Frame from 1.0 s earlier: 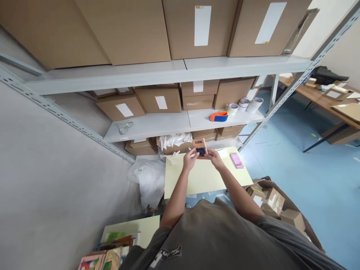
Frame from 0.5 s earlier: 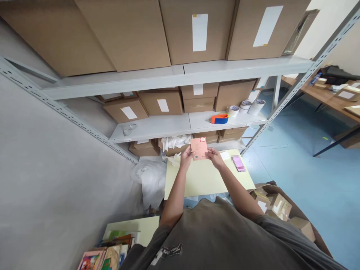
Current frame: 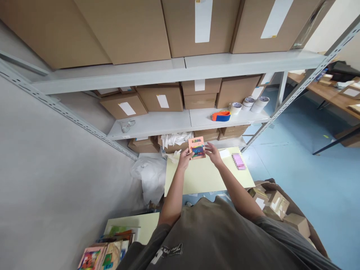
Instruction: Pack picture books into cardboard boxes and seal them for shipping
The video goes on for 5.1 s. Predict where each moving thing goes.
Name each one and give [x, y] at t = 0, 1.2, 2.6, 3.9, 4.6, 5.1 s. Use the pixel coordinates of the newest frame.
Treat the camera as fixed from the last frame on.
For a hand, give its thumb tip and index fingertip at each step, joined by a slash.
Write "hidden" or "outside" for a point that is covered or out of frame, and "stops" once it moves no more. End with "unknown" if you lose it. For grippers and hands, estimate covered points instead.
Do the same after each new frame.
small pink picture book: [197, 148] [174, 163] stops
orange and blue tape dispenser: [221, 116] [221, 116] [221, 116] [221, 122] [230, 171] [231, 171]
left hand: [196, 152]/[195, 146] [182, 168]/[182, 168] [176, 152]/[176, 149] [200, 143]/[198, 137] [198, 165]/[196, 160] [192, 177]/[190, 172]
right hand: [204, 151]/[205, 144] [196, 165]/[196, 165] [197, 148]/[197, 146] [223, 127]/[222, 124] [230, 174]/[230, 172] [226, 171]/[227, 170]

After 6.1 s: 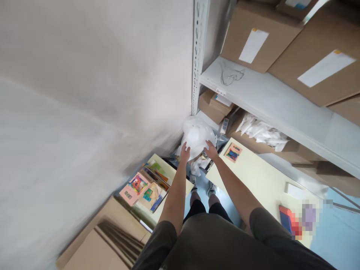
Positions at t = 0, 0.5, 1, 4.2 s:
left hand: [189, 147]/[186, 142] [190, 142]/[189, 139] [187, 142]/[189, 140] [215, 164]/[212, 157]
right hand: [204, 148]/[205, 141] [199, 142]/[199, 137] [198, 143]/[197, 140] [242, 187]/[247, 181]

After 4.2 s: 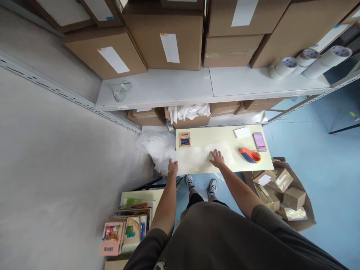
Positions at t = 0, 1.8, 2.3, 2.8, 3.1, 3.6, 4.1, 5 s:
small pink picture book: [184, 140] [180, 146] [188, 158] [187, 158] [195, 155] stops
translucent white wrapping sheet: [201, 158] [211, 159] [211, 159] [209, 159] [213, 159] [215, 159] [212, 159] [207, 158]
left hand: [176, 161]/[172, 157] [176, 155]/[176, 153] [183, 166]/[181, 164] [184, 165]/[183, 164] [198, 164]/[197, 161] [200, 168]/[203, 164] [196, 161]/[193, 159] [209, 158]/[207, 155]
right hand: [209, 160]/[211, 152] [183, 152]/[185, 146] [193, 165]/[193, 157] [189, 170]/[187, 162] [200, 156]/[199, 154] [199, 161]/[199, 157] [196, 158]/[196, 155] [201, 160]/[199, 157]

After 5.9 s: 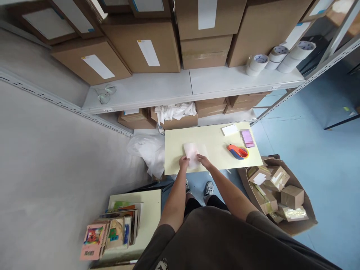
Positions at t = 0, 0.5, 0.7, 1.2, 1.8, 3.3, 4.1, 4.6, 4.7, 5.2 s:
small pink picture book: [191, 153] [204, 149] [199, 150] [171, 142] [166, 145] hidden hidden hidden hidden hidden
translucent white wrapping sheet: [194, 154] [204, 150] [199, 151] [172, 143] stops
small brown cardboard box: hidden hidden hidden hidden hidden outside outside [133, 233] [166, 188] [195, 149]
right hand: [197, 159]/[195, 156] [209, 154]/[208, 153] [204, 154]/[202, 153] [175, 146]/[175, 144] [173, 150]/[173, 145] outside outside [171, 223]/[161, 205] [197, 190]/[190, 175] [219, 158]/[215, 148]

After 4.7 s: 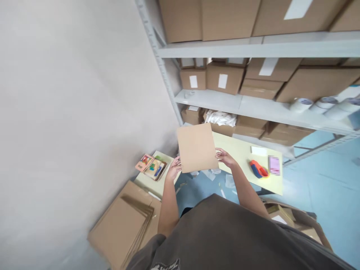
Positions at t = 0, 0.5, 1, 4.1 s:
small brown cardboard box: [197, 148] [224, 140] [220, 146] [226, 139]
left hand: [182, 167]/[181, 157] [208, 146]/[208, 142] [213, 150]/[212, 148] [220, 137]/[214, 132]
right hand: [216, 157]/[214, 150] [239, 152]/[238, 146] [227, 158]/[230, 152] [239, 139]/[236, 140]

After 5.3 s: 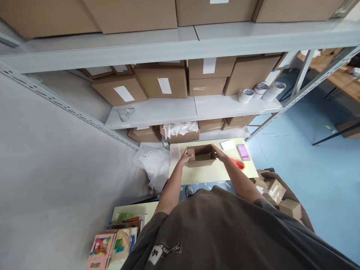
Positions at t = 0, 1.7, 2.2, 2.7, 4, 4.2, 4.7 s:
orange and blue tape dispenser: [238, 164] [238, 164] [238, 164] [238, 164] [235, 162] [235, 163] [221, 151]
right hand: [210, 146]/[210, 148] [211, 150]/[212, 150] [212, 149]/[214, 149] [209, 152]/[210, 152] [233, 168]/[233, 165] [232, 167]/[233, 164] [221, 153]/[220, 152]

